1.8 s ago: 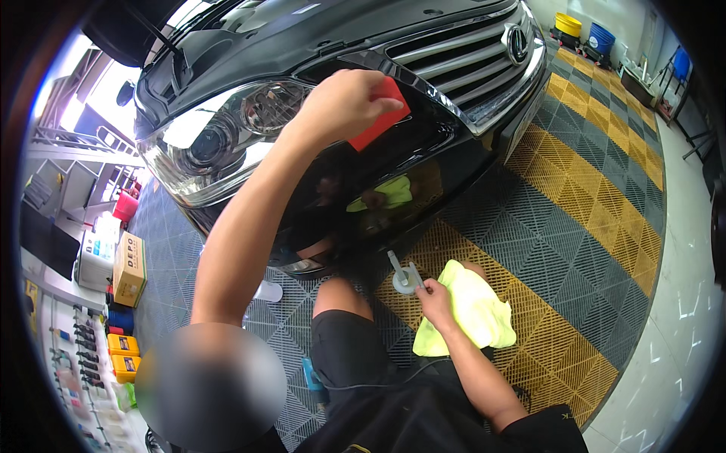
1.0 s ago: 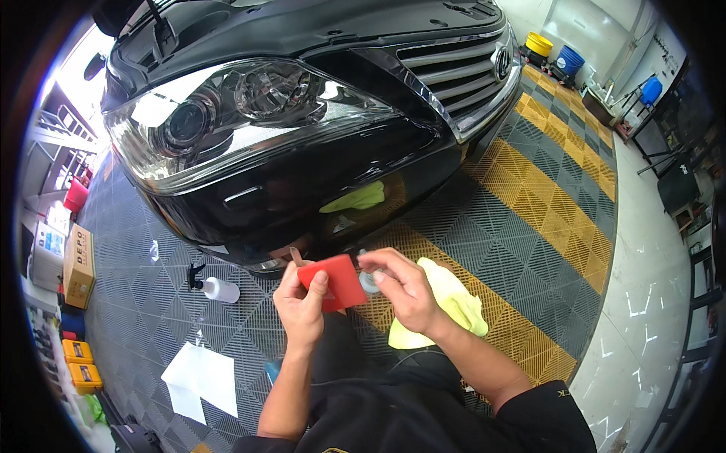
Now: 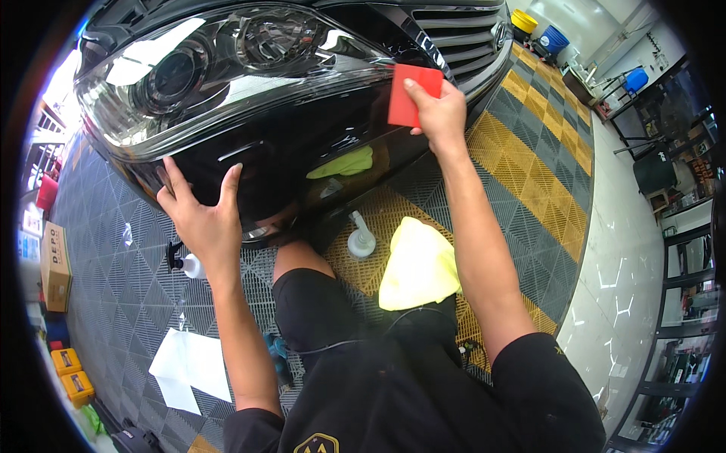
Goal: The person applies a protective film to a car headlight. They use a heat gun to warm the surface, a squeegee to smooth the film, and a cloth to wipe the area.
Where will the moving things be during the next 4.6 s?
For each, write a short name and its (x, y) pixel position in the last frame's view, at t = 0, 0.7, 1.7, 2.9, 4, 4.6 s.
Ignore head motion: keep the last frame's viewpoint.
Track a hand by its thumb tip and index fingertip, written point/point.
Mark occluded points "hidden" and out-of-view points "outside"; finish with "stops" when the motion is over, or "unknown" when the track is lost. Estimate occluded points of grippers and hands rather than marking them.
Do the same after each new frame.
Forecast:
red squeegee card: (414, 96) (387, 380) (403, 391) (403, 391) (367, 87) (372, 82)
spray bottle with black trigger: (188, 264) (188, 264) (206, 299) (481, 194) (468, 232) (468, 232)
left hand: (236, 165)/(168, 155) (222, 175)/(170, 158) (177, 301)/(180, 310) (218, 196)/(163, 179) (225, 186)/(171, 168) unknown
right hand: (408, 82)/(411, 83) (384, 355)/(358, 361) (273, 325)/(257, 275) (502, 160)/(504, 141) (369, 74)/(372, 69) (383, 72)/(386, 74)

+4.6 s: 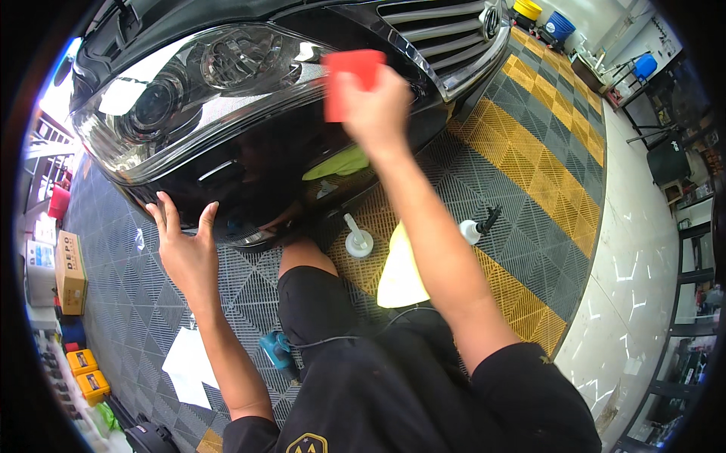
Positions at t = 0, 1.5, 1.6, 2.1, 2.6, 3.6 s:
red squeegee card: (353, 85) (386, 69) (402, 65) (363, 64) (343, 52) (375, 71)
right hand: (353, 76)/(359, 78) (394, 70)/(381, 54) (402, 66)/(393, 53) (368, 62)/(352, 50) (359, 54)/(339, 48) (372, 72)/(355, 62)

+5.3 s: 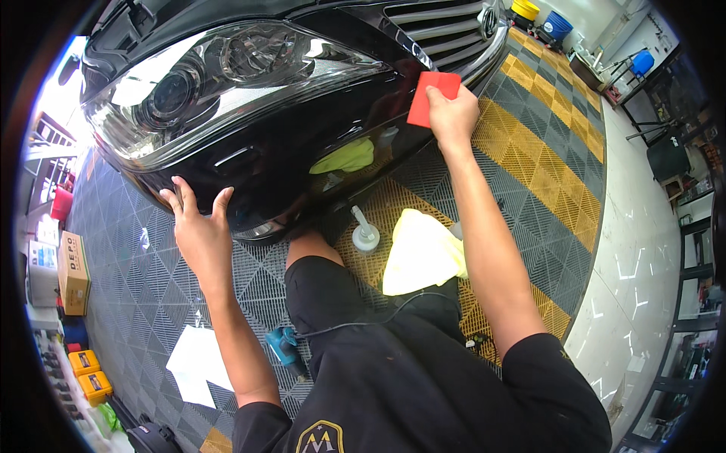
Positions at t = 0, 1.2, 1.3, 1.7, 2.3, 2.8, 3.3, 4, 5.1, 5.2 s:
red squeegee card: (433, 100) (396, 196) (384, 234) (369, 259) (191, 233) (180, 304) (192, 290) (214, 296) stops
yellow microfiber cloth: (422, 254) (422, 254) (422, 254) (422, 254) (471, 233) (260, 58) (439, 123) (399, 76) (453, 127) (452, 145)
slim dark utility knife: hidden hidden hidden hidden (209, 259) hidden hidden hidden (230, 328) (227, 329)
left hand: (225, 188)/(176, 176) (227, 190)/(177, 179) (228, 188)/(176, 178) (321, 254)/(302, 230) (162, 246)/(172, 232) (158, 306)/(162, 291) (159, 295)/(170, 282) (181, 294)/(189, 284) (190, 305)/(202, 296) (187, 305)/(198, 296)
right hand: (422, 85)/(426, 82) (401, 188)/(398, 176) (385, 234)/(384, 223) (371, 267)/(367, 253) (475, 197)/(474, 196) (238, 122)/(242, 67) (437, 125)/(442, 121) (354, 104)/(379, 83) (458, 122)/(457, 118) (463, 116)/(461, 112)

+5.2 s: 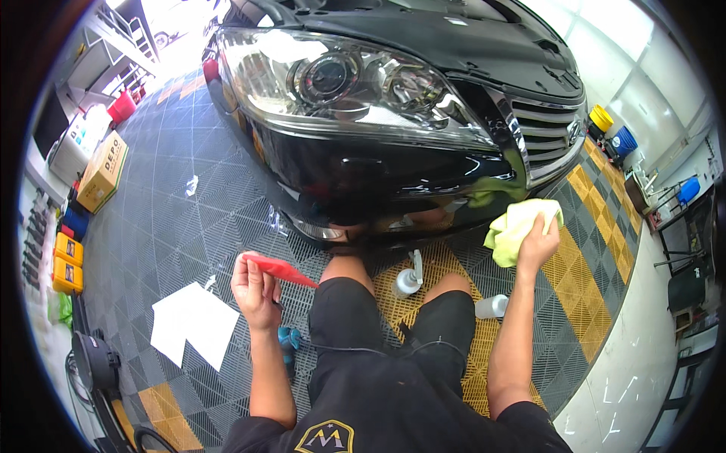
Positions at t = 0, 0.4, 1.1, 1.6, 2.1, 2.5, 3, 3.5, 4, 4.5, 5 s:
red squeegee card: (280, 270) (290, 277) (330, 273) (423, 291) (401, 374) (385, 309) stops
yellow microfiber cloth: (522, 230) (414, 145) (459, 313) stops
slim dark utility knife: (276, 301) (285, 303) (312, 292) (368, 256) (337, 260) (383, 204) (446, 151) (437, 148) stops
left hand: (248, 261)/(261, 259) (259, 260)/(273, 260) (299, 255)/(307, 256) (399, 282)/(396, 280) (326, 261)/(349, 260) (374, 225)/(408, 197) (354, 150)/(341, 133) (358, 155)/(341, 135) stops
right hand: (538, 210)/(536, 206) (361, 138)/(376, 119) (457, 308)/(468, 301) (422, 296)/(415, 284) (429, 362)/(422, 342) (386, 248)/(381, 227) (452, 157)/(447, 150) (450, 152)/(439, 141) stops

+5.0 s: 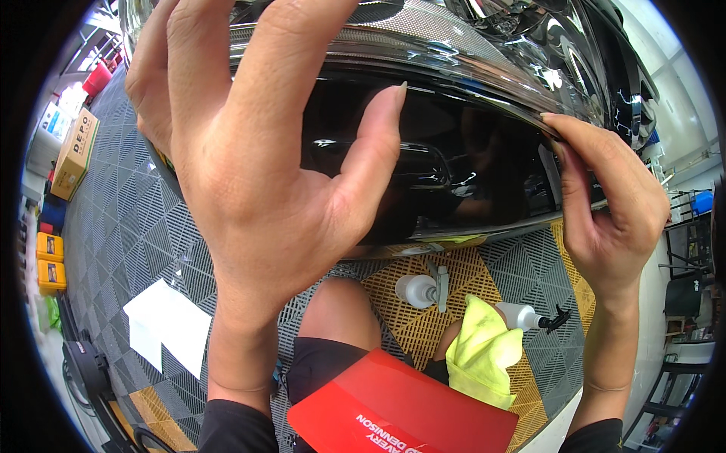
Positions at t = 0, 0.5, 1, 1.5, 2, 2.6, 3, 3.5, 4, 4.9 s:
left hand: (352, 140)/(311, 73) (345, 139)/(311, 71) (343, 134)/(312, 68) (341, 135)/(314, 68) (341, 131)/(316, 64) stops

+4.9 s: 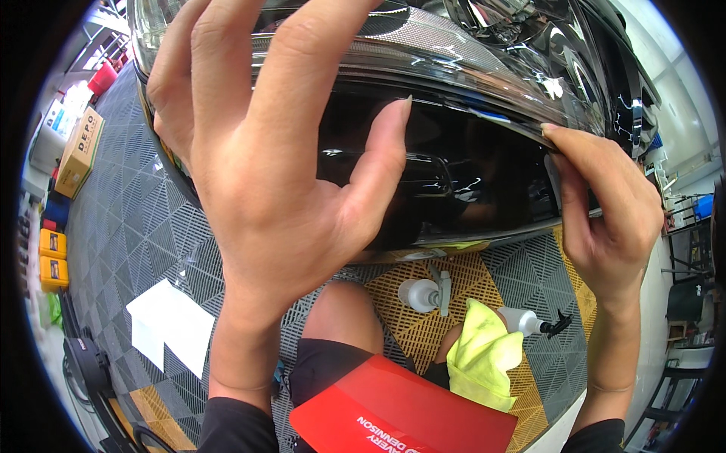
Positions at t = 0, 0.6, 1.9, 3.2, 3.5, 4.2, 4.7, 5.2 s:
yellow microfiber cloth: (483, 356) (483, 356) (573, 157) (619, 233) (608, 241) (624, 230) (607, 237) (610, 227)
slim dark utility knife: (539, 137) (355, 254) (109, 307) (190, 211) (189, 212) (176, 218) (192, 206) (197, 214)
right hand: (576, 157)/(559, 134) (398, 314)/(395, 269) (406, 126)/(538, 93) (524, 165)/(575, 132) (555, 164)/(595, 157) (537, 153)/(591, 138) (588, 196)/(606, 178) (546, 150)/(588, 131)

